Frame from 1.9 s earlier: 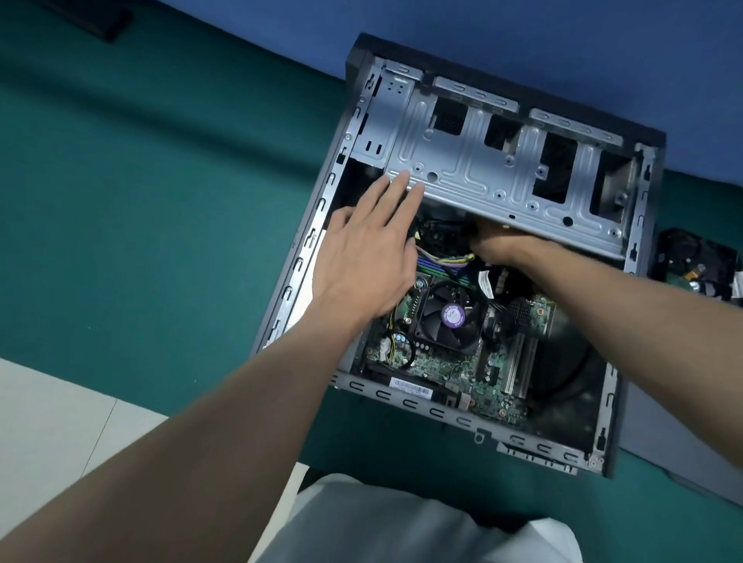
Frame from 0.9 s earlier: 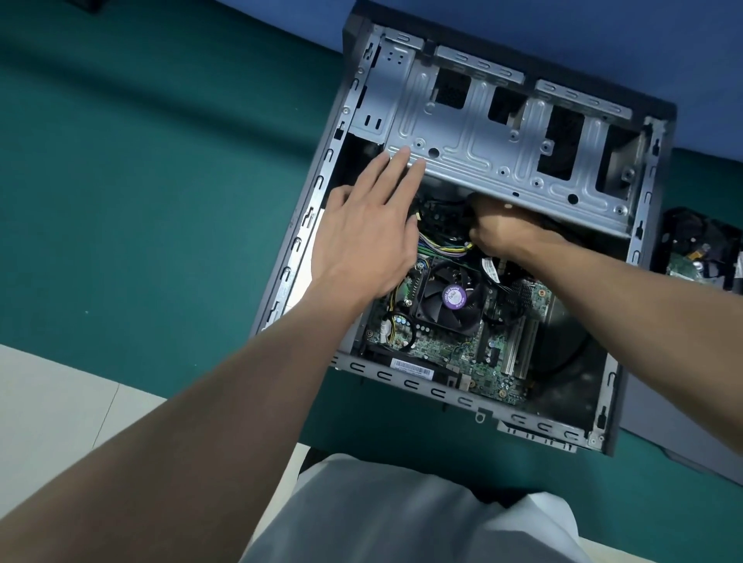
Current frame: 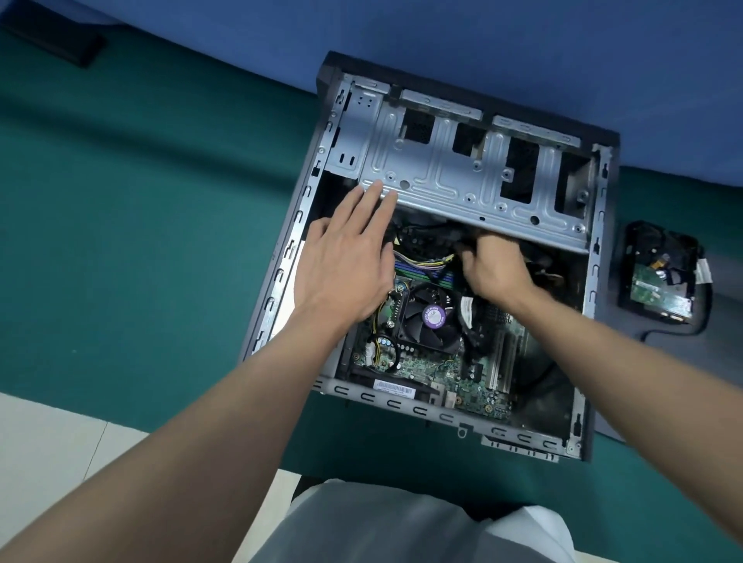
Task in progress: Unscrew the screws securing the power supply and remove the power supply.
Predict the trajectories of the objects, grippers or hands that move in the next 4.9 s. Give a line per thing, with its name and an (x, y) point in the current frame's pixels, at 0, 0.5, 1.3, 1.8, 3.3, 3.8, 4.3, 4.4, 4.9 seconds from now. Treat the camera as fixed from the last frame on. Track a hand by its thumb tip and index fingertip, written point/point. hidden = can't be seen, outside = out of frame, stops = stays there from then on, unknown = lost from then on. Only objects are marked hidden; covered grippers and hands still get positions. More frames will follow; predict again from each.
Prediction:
black power cable with white tag: (471, 327) (508, 320) (607, 328) outside (641, 306) (741, 343) (710, 318) (709, 309) (685, 311)
left hand: (386, 241)/(384, 189) (394, 258)/(398, 221) (558, 357)/(540, 336) outside (589, 259)/(589, 265) (683, 293)/(651, 248) (600, 303)/(600, 267) (596, 305)/(594, 274) (595, 308)/(591, 287)
right hand: (467, 247)/(474, 255) (558, 286)/(547, 282) (730, 323)/(727, 318) (694, 329)/(711, 277) (646, 299)/(642, 284) outside outside outside (717, 316)/outside

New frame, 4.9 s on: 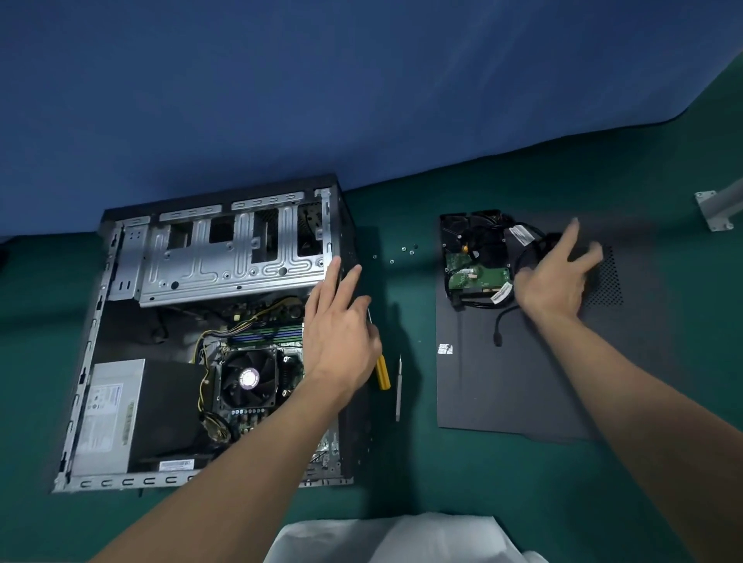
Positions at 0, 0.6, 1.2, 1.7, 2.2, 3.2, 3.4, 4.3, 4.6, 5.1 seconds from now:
yellow-handled screwdriver: (380, 360) (378, 345) (376, 327) (333, 385) (189, 515) outside outside outside outside (68, 546)
small silver screw: hidden hidden hidden hidden hidden hidden (80, 492) (58, 504) (73, 490) (98, 470)
left hand: (365, 322)/(367, 302) (364, 322)/(368, 313) (347, 316)/(348, 277) (203, 431)/(207, 410) (89, 492)/(92, 486) (63, 480)/(90, 502) (66, 477)/(97, 497) (60, 483)/(94, 496) (56, 487)/(90, 498) (58, 489)/(82, 506)
right hand: (528, 274)/(572, 224) (381, 347)/(382, 338) (368, 322)/(380, 320) (327, 380)/(355, 377) (188, 511)/(206, 481) outside outside outside (63, 545)/outside (72, 544)/(93, 544)

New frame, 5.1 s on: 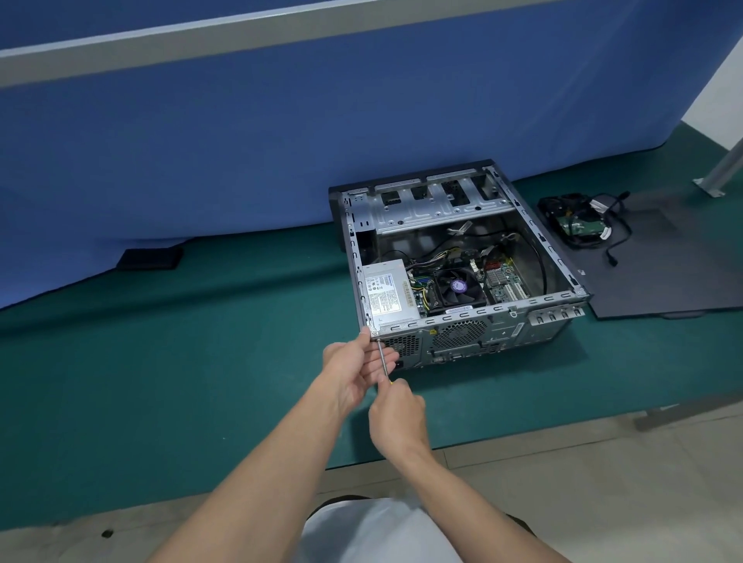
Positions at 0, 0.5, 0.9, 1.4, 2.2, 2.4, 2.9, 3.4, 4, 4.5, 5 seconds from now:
yellow-handled screwdriver: (387, 376) (392, 384) (392, 386) (391, 386) (392, 386) (392, 385) (392, 386) (393, 385) (391, 386) (393, 386) (401, 383)
left hand: (374, 333)/(387, 351) (385, 358)/(382, 348) (386, 355)/(384, 349) (385, 354)/(384, 350) (387, 356)/(381, 348) (384, 357)/(384, 347) (385, 357)/(384, 346) (388, 356)/(385, 348) (388, 358)/(380, 347) (386, 358)/(381, 345) (386, 340)/(387, 347)
right hand: (388, 376)/(385, 394) (395, 393)/(379, 406) (392, 394)/(392, 412) (389, 412)/(381, 414) (387, 408)/(396, 405) (390, 405)/(378, 411) (390, 404)/(378, 406) (388, 407)/(380, 407) (387, 409)/(392, 406) (388, 399)/(388, 407) (399, 400)/(407, 397)

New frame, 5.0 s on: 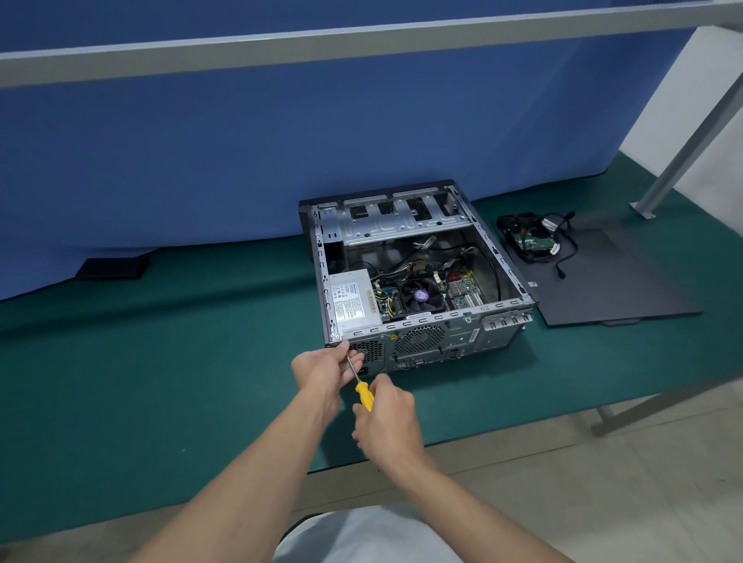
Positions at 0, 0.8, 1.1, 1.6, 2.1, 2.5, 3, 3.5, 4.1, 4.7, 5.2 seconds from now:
yellow-handled screwdriver: (361, 385) (357, 385) (356, 387) (359, 386) (387, 390) (421, 333) (510, 300) (528, 232) (478, 235) (502, 211) (449, 276)
small silver screw: (341, 348) (341, 346) (341, 346) (342, 346) (390, 330) (428, 318) (474, 302) hidden hidden hidden hidden
left hand: (349, 345)/(350, 352) (336, 337)/(349, 350) (335, 335)/(348, 350) (341, 337)/(349, 350) (351, 348)/(351, 352) (386, 338)/(391, 340) (474, 305)/(472, 301) (492, 228)/(470, 209) (491, 228)/(472, 204) (466, 243)/(450, 219) (399, 311)/(404, 309)
right hand: (360, 401)/(367, 398) (352, 385)/(354, 397) (356, 387)/(350, 401) (352, 393)/(359, 396) (371, 400)/(383, 406) (398, 328)/(400, 344) (483, 299)/(480, 303) (522, 239)/(521, 245) (486, 241)/(486, 244) (494, 212)/(501, 217) (443, 273)/(440, 290)

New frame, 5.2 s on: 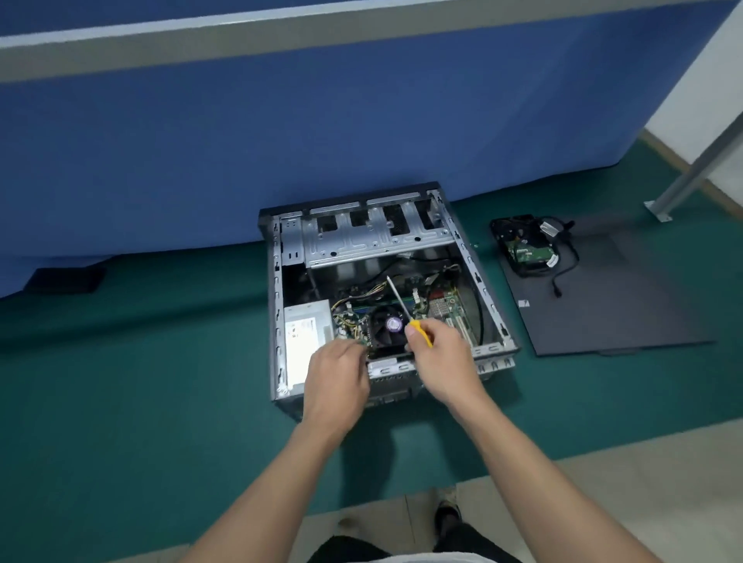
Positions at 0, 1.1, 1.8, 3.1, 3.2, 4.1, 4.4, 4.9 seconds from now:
yellow-handled screwdriver: (414, 324) (350, 454) (346, 445) (341, 452) (342, 450) (345, 448) (338, 454) (342, 455)
left hand: (358, 358)/(366, 354) (326, 379)/(345, 399) (327, 378)/(344, 398) (345, 405)/(345, 403) stops
right hand: (407, 322)/(404, 340) (352, 440)/(341, 464) (346, 434)/(340, 462) (339, 479)/(332, 495) (340, 477)/(334, 501) (342, 477)/(350, 478) (336, 488)/(329, 488) (333, 498)/(330, 490)

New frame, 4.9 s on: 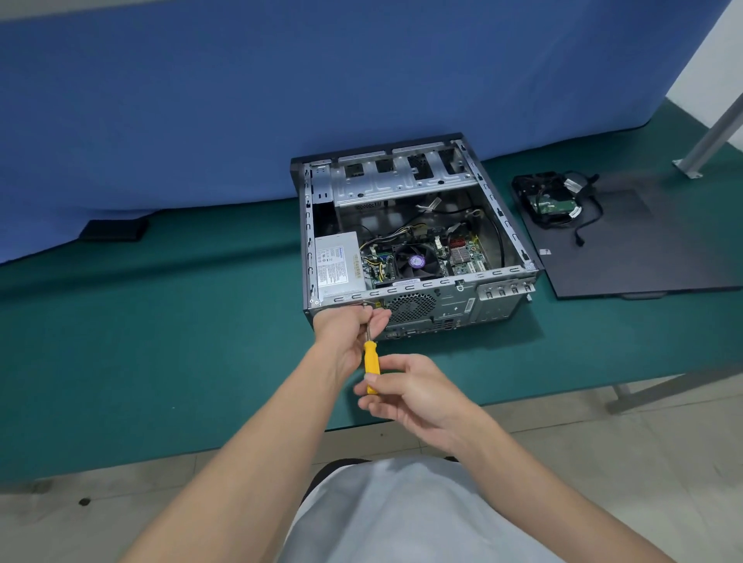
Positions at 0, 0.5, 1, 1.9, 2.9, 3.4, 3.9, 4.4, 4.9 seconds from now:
yellow-handled screwdriver: (370, 345) (378, 345) (373, 347) (376, 347) (379, 346) (376, 348) (377, 348) (387, 347) (431, 338)
right hand: (362, 379)/(359, 375) (372, 376)/(366, 372) (366, 377)/(366, 373) (368, 380)/(370, 371) (370, 367)/(372, 365) (371, 366)/(375, 371) (370, 364)/(368, 368) (388, 362)/(390, 359) (411, 350)/(425, 355)

